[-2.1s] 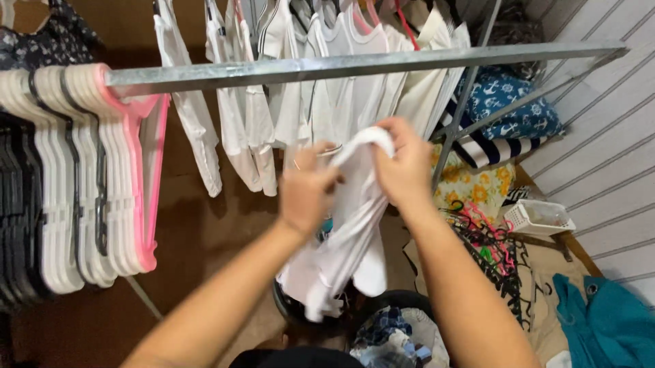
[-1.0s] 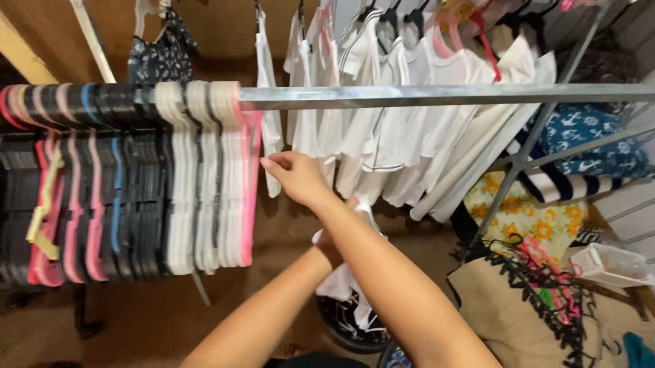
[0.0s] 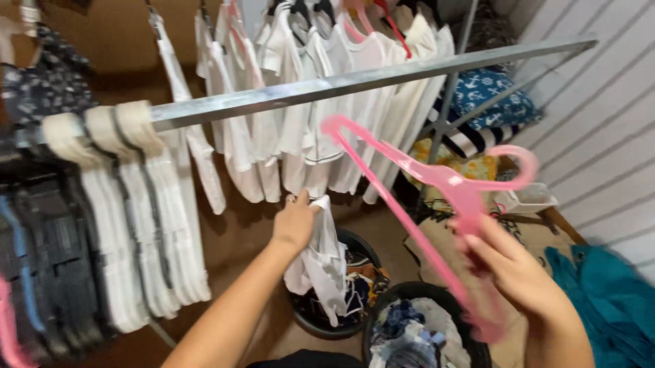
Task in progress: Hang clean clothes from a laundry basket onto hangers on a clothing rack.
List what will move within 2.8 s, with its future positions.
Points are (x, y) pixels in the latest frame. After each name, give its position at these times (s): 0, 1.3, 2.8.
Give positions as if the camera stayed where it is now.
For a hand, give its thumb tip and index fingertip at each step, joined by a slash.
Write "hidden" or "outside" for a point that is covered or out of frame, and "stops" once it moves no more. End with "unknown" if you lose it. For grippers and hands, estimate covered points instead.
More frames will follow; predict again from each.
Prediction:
white T-shirt: (319, 256) (372, 232) (387, 256)
pink plastic hanger: (445, 199) (485, 186) (370, 185)
left hand: (309, 218)/(319, 211) (400, 155)/(380, 148) (333, 191)/(321, 164)
right hand: (466, 242)/(449, 235) (442, 249)/(441, 237) (434, 235)/(422, 226)

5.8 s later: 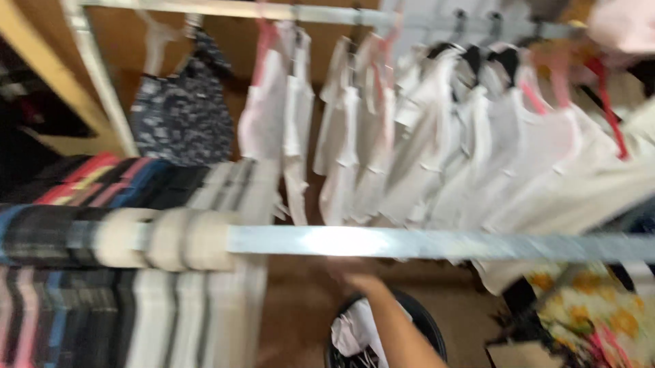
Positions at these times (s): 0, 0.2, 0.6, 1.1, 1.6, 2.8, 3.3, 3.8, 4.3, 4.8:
white thin-strap tank top: (370, 327) (370, 327) (370, 327) (370, 327) (375, 318) (503, 352) outside outside outside outside
right hand: (330, 253)/(325, 256) (374, 344)/(372, 343) outside outside outside outside/(561, 360) outside outside outside outside

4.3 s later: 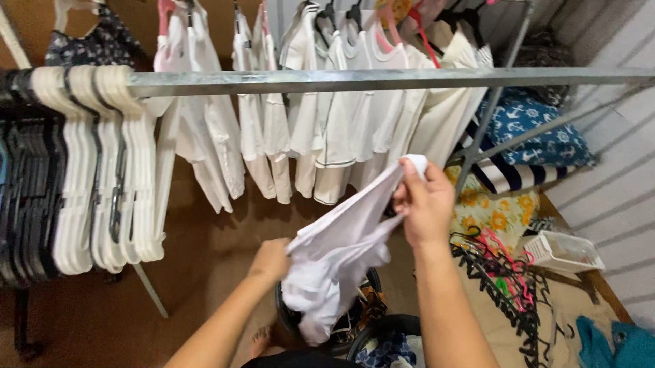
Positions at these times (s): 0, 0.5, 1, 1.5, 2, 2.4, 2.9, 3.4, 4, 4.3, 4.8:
white thin-strap tank top: (338, 250) (337, 264) (271, 273) (201, 318) (254, 300) (275, 267) (289, 274) (307, 264) (318, 271) (308, 275) (289, 278)
white plastic hanger: (162, 169) (162, 169) (162, 169) (176, 176) (263, 190) (373, 281) (393, 239) (355, 193) (326, 225) (324, 225) (312, 219)
left hand: (293, 256)/(295, 244) (246, 245)/(260, 239) (227, 270)/(237, 269) (193, 283)/(202, 286) (233, 272)/(237, 269) (269, 242)/(274, 227) (307, 215)/(313, 207) (261, 177)/(268, 168) (242, 207)/(251, 199) (252, 217)/(258, 207) (240, 208)/(236, 193)
right hand: (407, 165)/(399, 164) (384, 195)/(377, 203) (260, 188)/(267, 181) (143, 151)/(159, 165) (261, 215)/(260, 215) (410, 315)/(410, 318) (377, 272)/(391, 282) (383, 287)/(372, 284) (427, 279)/(431, 268) (389, 262)/(399, 246) (385, 295)/(379, 292)

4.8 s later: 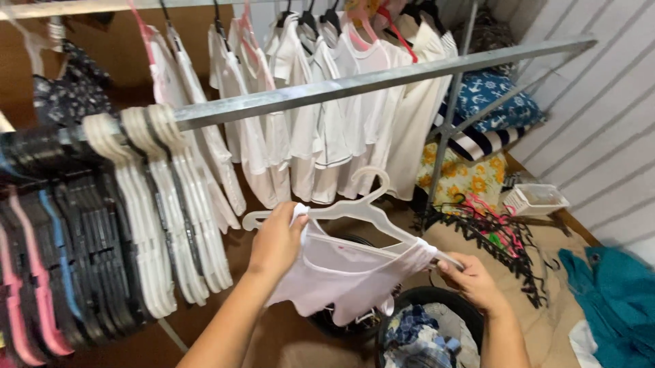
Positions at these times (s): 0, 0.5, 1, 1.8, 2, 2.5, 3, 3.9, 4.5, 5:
white thin-strap tank top: (343, 274) (331, 239) (315, 187) (392, 54) outside outside (102, 70) outside (65, 10) (87, 30)
white plastic hanger: (356, 215) (325, 165) (303, 179) (237, 53) (210, 3) outside (88, 0) outside outside outside
left hand: (306, 217)/(297, 205) (273, 278)/(277, 244) (154, 117)/(143, 92) (362, 106)/(348, 78) (338, 63)/(322, 67) outside (57, 88)/(52, 66) outside (108, 121)/(115, 117) (83, 110)/(85, 101)
right hand: (439, 266)/(430, 265) (394, 216)/(389, 215) (380, 186)/(375, 189) (431, 46)/(424, 54) outside outside (131, 52)/(139, 57) outside outside (149, 32)/(164, 49)

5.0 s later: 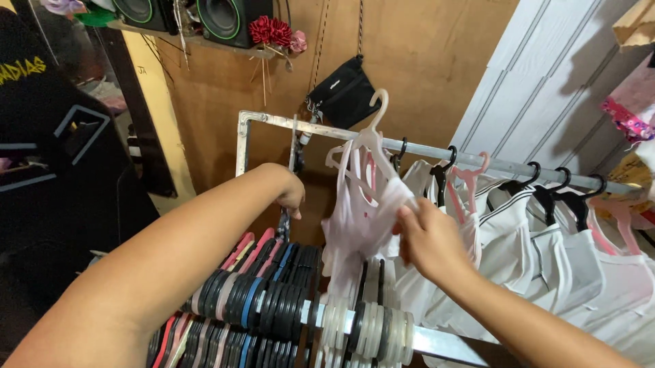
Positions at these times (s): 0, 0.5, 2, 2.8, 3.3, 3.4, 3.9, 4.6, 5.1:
white thin-strap tank top: (363, 215) (339, 214) (338, 200) stops
white plastic hanger: (368, 145) (349, 159) (340, 158) stops
left hand: (296, 223)/(298, 209) (312, 224)/(320, 202) outside/(535, 338) outside outside outside outside outside outside
right hand: (400, 207)/(402, 222) (336, 205)/(338, 214) outside outside outside outside outside outside outside

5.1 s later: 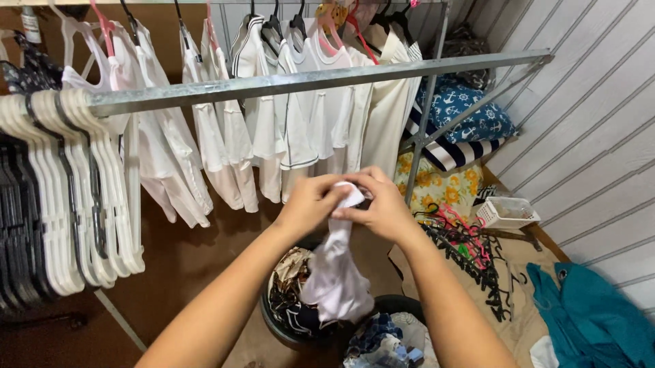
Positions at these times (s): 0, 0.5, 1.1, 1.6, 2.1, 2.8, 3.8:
white wide-strap tank top: (338, 266) (329, 260) (283, 259) (210, 305) (205, 301) (253, 224) (336, 273)
white plastic hanger: (131, 179) (131, 179) (131, 179) (139, 189) (173, 182) (359, 211) (337, 214)
left hand: (344, 186)/(342, 184) (271, 246)/(276, 237) (200, 233)/(211, 223) (222, 270)/(231, 265) (219, 271)/(227, 270) (274, 198)/(271, 176) (278, 228)/(272, 198)
right hand: (340, 210)/(343, 179) (394, 181)/(412, 180) (343, 191)/(338, 182) (127, 174)/(138, 176) (153, 148)/(154, 157) (383, 227)/(389, 223) (430, 246)/(406, 232)

